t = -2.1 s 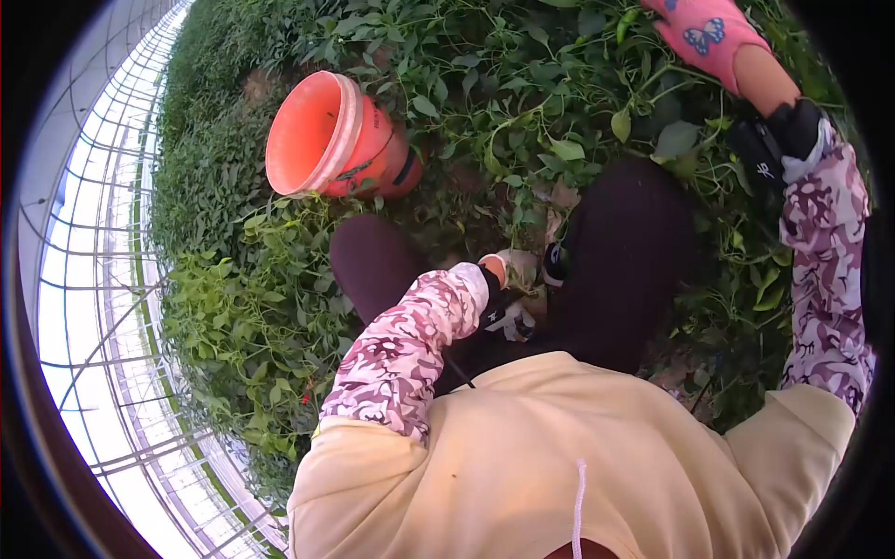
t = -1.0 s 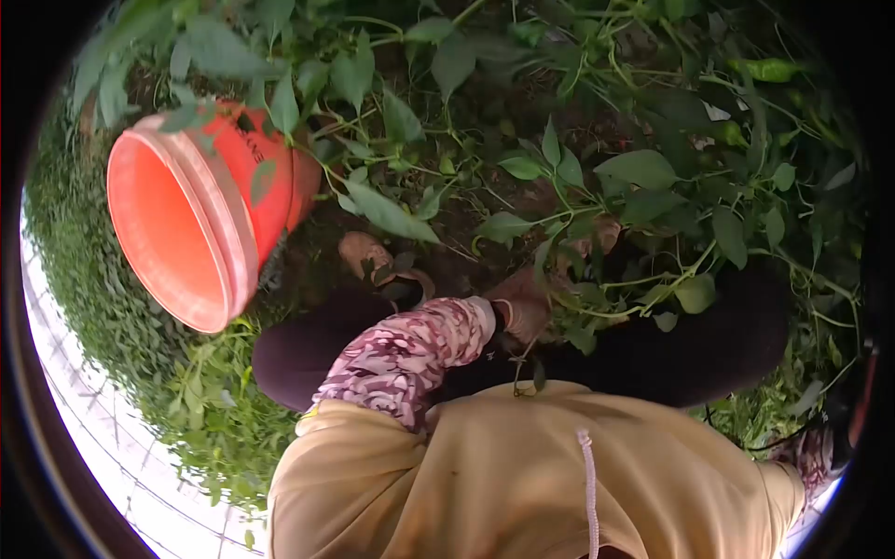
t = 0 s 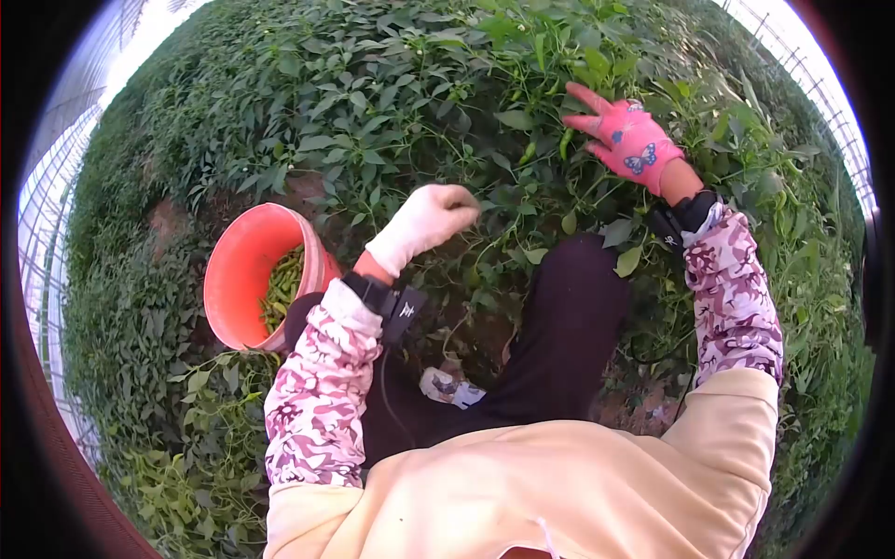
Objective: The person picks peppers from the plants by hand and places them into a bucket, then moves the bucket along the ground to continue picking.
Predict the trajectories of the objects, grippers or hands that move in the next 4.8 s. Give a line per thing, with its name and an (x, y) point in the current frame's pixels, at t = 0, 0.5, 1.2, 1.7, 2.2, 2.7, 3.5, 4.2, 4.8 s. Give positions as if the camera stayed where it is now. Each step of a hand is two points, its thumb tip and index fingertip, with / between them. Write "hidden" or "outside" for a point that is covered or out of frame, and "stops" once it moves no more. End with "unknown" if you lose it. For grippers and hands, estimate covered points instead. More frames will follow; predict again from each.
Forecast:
handful of green peppers: hidden hidden hidden hidden hidden hidden (394, 81) (544, 221) (446, 144)
left hand: (472, 216)/(474, 215) (519, 143)/(516, 142) (468, 104)/(474, 91) (471, 84)/(473, 86) (516, 164)/(525, 148) (523, 144)/(534, 148) (396, 56)/(420, 59) (574, 233)/(572, 232) (455, 107)/(455, 113)
right hand: (597, 143)/(574, 117) (614, 106)/(604, 90) (597, 78)/(582, 53) (518, 105)/(518, 93) (554, 93)/(555, 87) (576, 95)/(575, 92) (576, 134)/(568, 130) (550, 115)/(561, 104) (510, 109)/(516, 119)

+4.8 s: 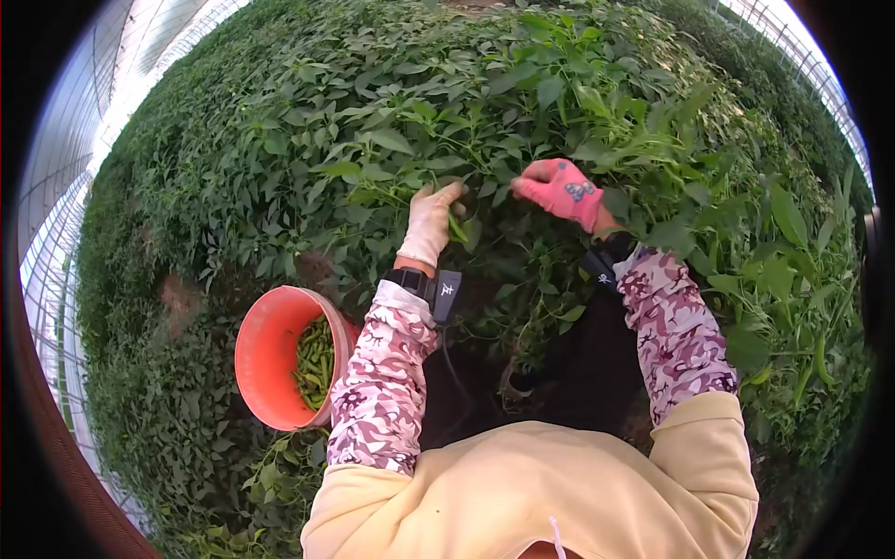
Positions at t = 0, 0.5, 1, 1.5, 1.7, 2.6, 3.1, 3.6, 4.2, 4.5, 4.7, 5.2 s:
handful of green peppers: (454, 224) (444, 212) (465, 212) (490, 204) (447, 207) (526, 240) (346, 299) hidden hidden hidden hidden hidden
small green pepper: hidden hidden hidden hidden hidden hidden hidden hidden hidden hidden (445, 201) (425, 219)
left hand: (458, 184)/(459, 188) (435, 174)/(436, 169) (463, 165)/(458, 163) (509, 177)/(500, 169) (446, 163)/(461, 168) (539, 187)/(542, 189) (353, 294)/(353, 273) (418, 331)/(427, 315) (475, 196)/(450, 177) (462, 200)/(452, 183) (460, 202)/(438, 181) (453, 214)/(431, 191)
right hand: (517, 187)/(522, 192) (530, 150)/(523, 157) (495, 167)/(507, 152) (528, 146)/(525, 143) (574, 159)/(570, 164) (532, 210)/(531, 187) (614, 142)/(607, 139) (548, 172)/(545, 152) (502, 235)/(504, 223) (487, 180)/(491, 172) (530, 178)/(531, 170) (560, 209)/(555, 220)

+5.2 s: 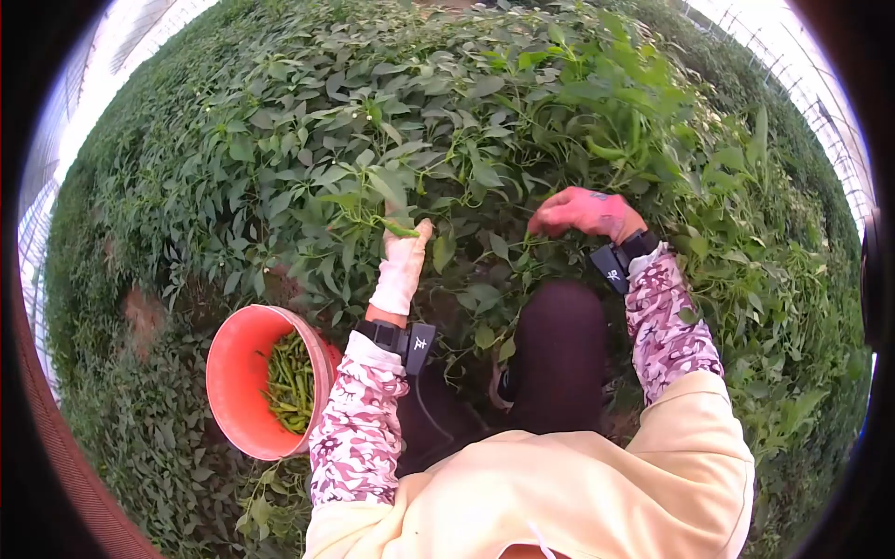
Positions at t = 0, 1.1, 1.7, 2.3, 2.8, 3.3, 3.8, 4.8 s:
small green pepper: (400, 229) hidden hidden hidden (490, 256) (234, 392) hidden hidden
left hand: (430, 223)/(405, 199) (490, 238)/(488, 233) (502, 236)/(508, 226) (538, 245)/(544, 239) (543, 234)/(545, 223) (219, 393)/(207, 373) (444, 190)/(455, 163) (510, 191)/(497, 186)
right hand: (544, 217)/(537, 227) (559, 198)/(557, 214) (585, 214)/(577, 219) (556, 203)/(540, 224) (577, 197)/(585, 195) (566, 131)/(563, 140) (542, 162)/(538, 152) (643, 169)/(674, 159)

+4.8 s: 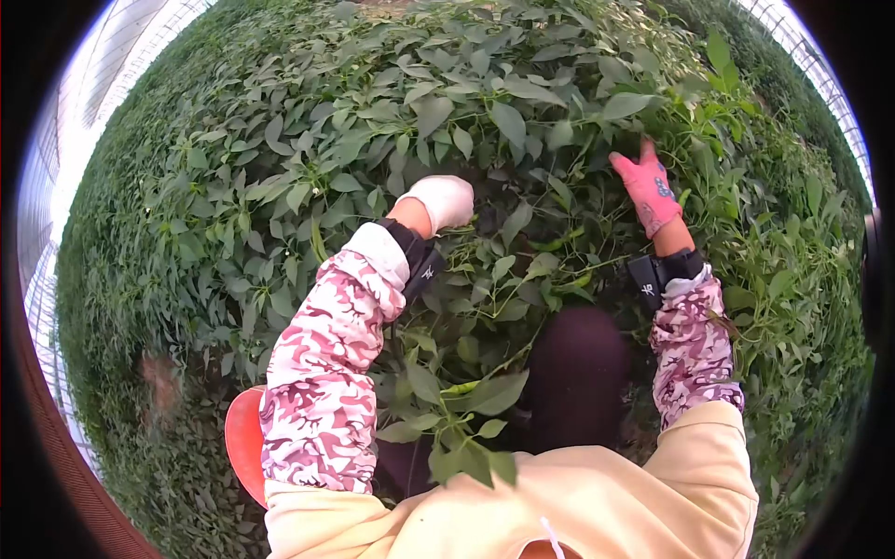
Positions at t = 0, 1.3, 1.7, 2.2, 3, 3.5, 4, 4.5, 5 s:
leafy pepper branch: hidden (275, 173) (272, 229) (286, 241) (282, 239) (276, 245) (273, 246) (273, 250) (268, 258)
left hand: (467, 214)/(454, 209) (377, 235)/(369, 218) (385, 237)/(378, 228) (389, 232)/(381, 221) (382, 234)/(379, 228) (377, 233)/(368, 199) (386, 240)/(375, 229) (385, 240)/(373, 224) (386, 256)/(373, 227)
right hand: (609, 158)/(644, 136) (604, 175)/(611, 152) (565, 57)/(541, 66) (409, 134)/(421, 123) (360, 19)/(365, 15) (501, 89)/(503, 92) (453, 57)/(469, 50) (531, 97)/(539, 90) (493, 65)/(502, 59)

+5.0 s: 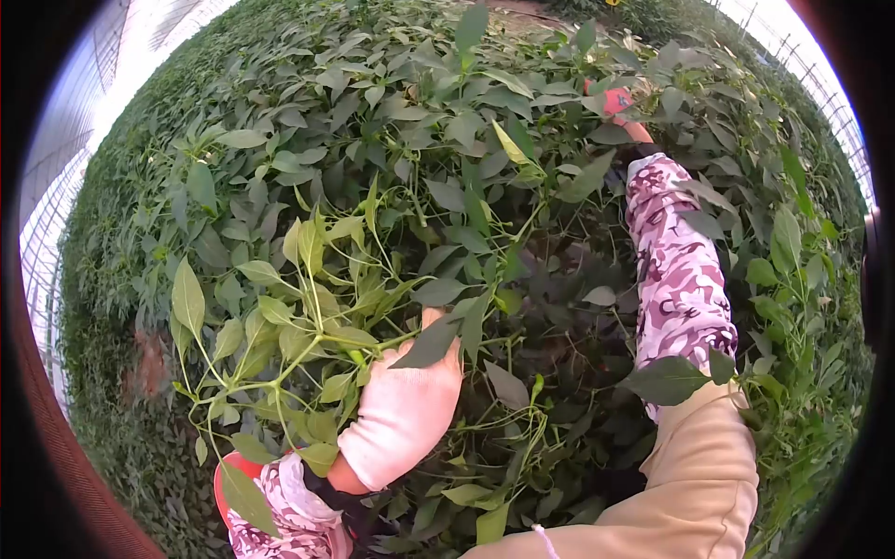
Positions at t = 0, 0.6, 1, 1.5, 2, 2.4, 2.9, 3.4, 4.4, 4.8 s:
leafy pepper branch: (294, 342) (318, 324) (393, 293) (378, 277) (359, 328) (330, 329) (316, 347) (315, 358) (384, 264) (721, 379)
handful of green peppers: hidden (697, 180) outside hidden hidden hidden hidden hidden hidden hidden
left hand: (448, 376)/(441, 338) (453, 344)/(455, 335) (491, 347)/(480, 329) (495, 354)/(493, 322) (473, 374)/(469, 337) (466, 359)/(454, 323) (450, 380)/(449, 371) (441, 383)/(438, 374) (526, 343)/(533, 289) (706, 403)/(717, 315)
right hand: (602, 129)/(612, 125) (714, 204)/(723, 192) unknown

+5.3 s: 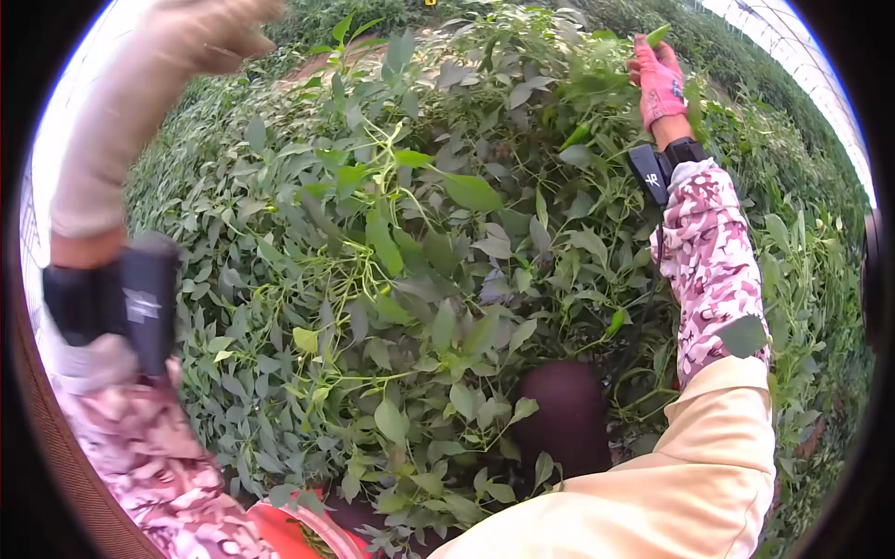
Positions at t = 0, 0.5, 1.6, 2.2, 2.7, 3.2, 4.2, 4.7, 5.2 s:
handful of green peppers: (654, 38) (482, 248) (420, 241) (396, 254) (418, 275) (409, 309) (367, 306) (361, 322) (355, 292)
left hand: outside (478, 244)/(488, 232) (440, 220)/(470, 194) (424, 253)/(429, 254) (442, 294)/(440, 295) (430, 325)/(427, 324) (386, 326)/(394, 298) (388, 335)/(394, 320) (376, 307)/(392, 274)
right hand: (634, 36)/(634, 37) (493, 266)/(475, 236) (520, 96)/(504, 96) (565, 75)/(564, 70) (511, 59)/(513, 58) (469, 51)/(475, 39) (442, 182)/(446, 177) (568, 91)/(561, 85) (450, 156)/(443, 128)

